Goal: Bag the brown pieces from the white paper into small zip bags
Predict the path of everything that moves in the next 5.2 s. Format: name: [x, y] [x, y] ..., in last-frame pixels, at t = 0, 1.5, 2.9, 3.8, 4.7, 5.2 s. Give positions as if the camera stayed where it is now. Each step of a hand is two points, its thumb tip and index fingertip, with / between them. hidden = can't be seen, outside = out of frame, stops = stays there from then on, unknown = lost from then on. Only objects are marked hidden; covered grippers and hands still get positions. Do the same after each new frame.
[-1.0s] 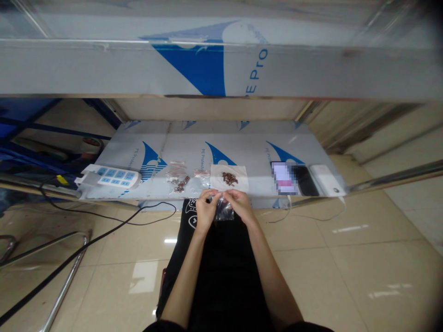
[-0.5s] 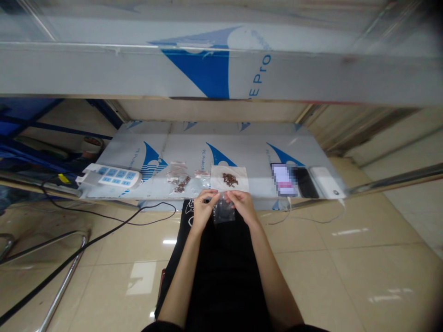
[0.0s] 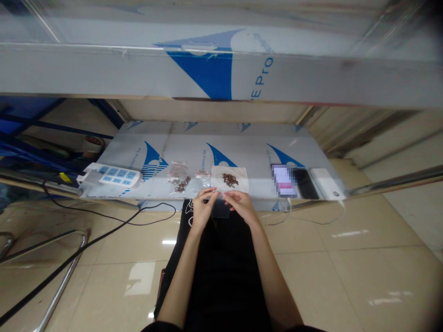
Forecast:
small clear zip bag: [221, 206] [221, 207] [200, 185] stops
small clear zip bag: hidden hidden [179, 177] [214, 208] [218, 202] [221, 202]
left hand: [218, 194]/[219, 195] [221, 201]/[219, 193] [187, 180]/[171, 172] [214, 202]/[216, 201] [220, 195]/[219, 207] [223, 197]/[222, 207]
right hand: [224, 195]/[223, 196] [227, 194]/[224, 195] [235, 190]/[235, 184] [224, 194]/[220, 192] [221, 202]/[218, 197] [222, 204]/[223, 190]

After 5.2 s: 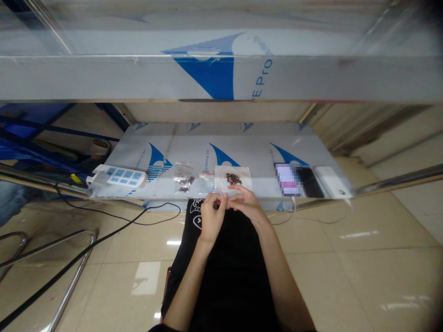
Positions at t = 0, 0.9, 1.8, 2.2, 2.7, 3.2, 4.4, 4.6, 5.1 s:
small clear zip bag: [225, 200] [224, 202] [224, 204] [223, 206] [222, 204] [223, 198] [225, 194] [229, 192] [242, 182]
left hand: [226, 196]/[226, 205] [222, 196]/[223, 204] [222, 197]/[223, 208] [221, 200]/[222, 210] [220, 200]/[222, 207] [217, 202]/[220, 207] [228, 198]/[222, 185] [236, 200]/[229, 181] [234, 202]/[231, 182]
right hand: [226, 202]/[227, 189] [226, 198]/[228, 187] [225, 203]/[225, 192] [223, 203]/[220, 205] [225, 201]/[220, 204] [231, 198]/[227, 196] [234, 190]/[225, 198] [238, 190]/[234, 189] [253, 181]/[253, 179]

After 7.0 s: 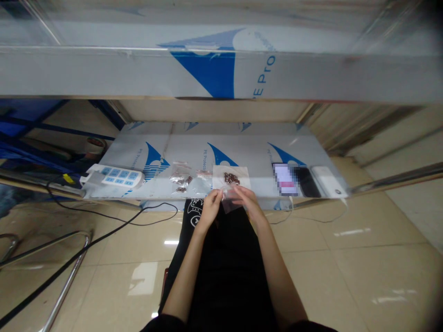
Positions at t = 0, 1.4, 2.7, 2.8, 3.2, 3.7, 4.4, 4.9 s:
small clear zip bag: [230, 200] [225, 206] [226, 208] stops
left hand: [223, 191]/[223, 200] [220, 195]/[221, 196] [221, 196]/[222, 196] [220, 196]/[222, 195] [222, 198]/[224, 198] [218, 197]/[221, 196] [221, 199]/[221, 200] [225, 204]/[223, 204]
right hand: [234, 188]/[229, 186] [225, 196]/[224, 197] [229, 192]/[228, 195] [228, 193]/[226, 194] stops

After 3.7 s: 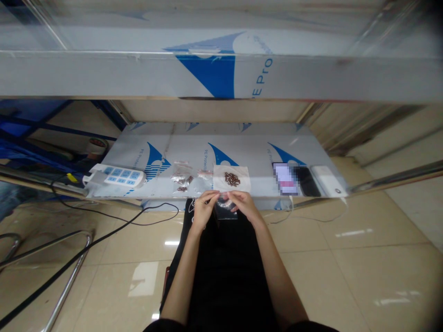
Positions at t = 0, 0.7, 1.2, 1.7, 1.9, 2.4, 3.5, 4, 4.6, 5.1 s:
small clear zip bag: [226, 207] [226, 208] [226, 207] [201, 184] stops
small clear zip bag: hidden hidden hidden hidden hidden hidden [180, 176] [216, 196] [231, 187] [231, 196]
left hand: [219, 196]/[222, 195] [222, 198]/[222, 198] [225, 203]/[223, 202] [204, 182]/[201, 179] [202, 179]/[200, 176] [195, 179]/[184, 171] [184, 182]/[184, 176] [215, 192]/[215, 195] [237, 190]/[234, 199] [232, 190]/[231, 197]
right hand: [227, 194]/[223, 196] [226, 198]/[224, 198] [227, 195]/[224, 196] [236, 190]/[236, 182] [235, 190]/[236, 183] [234, 191]/[235, 183] [231, 191]/[231, 184] [230, 189]/[228, 183] [237, 191]/[230, 190] [234, 194]/[230, 195]

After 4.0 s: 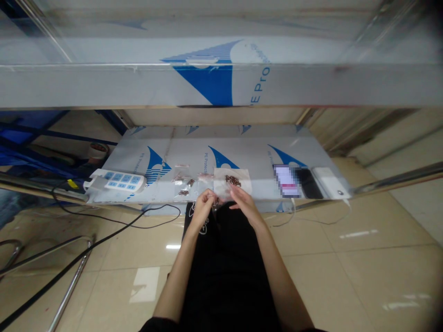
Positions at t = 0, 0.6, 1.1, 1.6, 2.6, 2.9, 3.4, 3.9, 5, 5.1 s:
small clear zip bag: [217, 200] [231, 191] [232, 200] [228, 202] [249, 205] [254, 208] [236, 201] [226, 202] stops
left hand: [216, 196]/[215, 200] [237, 194]/[235, 203] [232, 194]/[231, 201] [228, 193]/[228, 204] [252, 197]/[248, 212] [256, 198]/[254, 212] [236, 196]/[238, 205] [227, 199]/[229, 206] [221, 206]/[222, 214] [221, 206]/[222, 214]
right hand: [231, 193]/[228, 186] [237, 195]/[231, 194] [235, 198]/[231, 199] [231, 203]/[228, 202] [252, 211]/[246, 210] [258, 210]/[253, 208] [242, 202]/[234, 199] [232, 201]/[226, 200] [229, 208]/[229, 204] [234, 199]/[227, 197]

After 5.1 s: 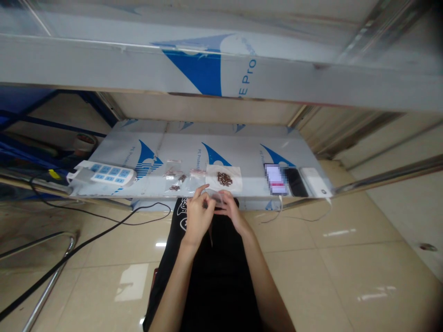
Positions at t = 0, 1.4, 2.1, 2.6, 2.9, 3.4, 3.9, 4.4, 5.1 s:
small clear zip bag: [216, 197] [230, 180] [232, 179] [230, 180] [222, 186] [220, 199] [219, 198] [219, 200] [221, 204]
left hand: [211, 199]/[211, 207] [224, 198]/[225, 184] [222, 188]/[222, 184] [225, 187]/[227, 184] [215, 184]/[214, 180] [217, 193]/[217, 192] [213, 190]/[214, 191] [212, 190]/[215, 192] [218, 192]/[219, 192]
right hand: [225, 193]/[218, 192] [238, 178]/[241, 177] [243, 177]/[243, 174] [239, 180]/[241, 176] [228, 193]/[229, 191] [232, 189]/[229, 185] [231, 191]/[227, 191] [230, 190]/[228, 188] [227, 193]/[226, 193]

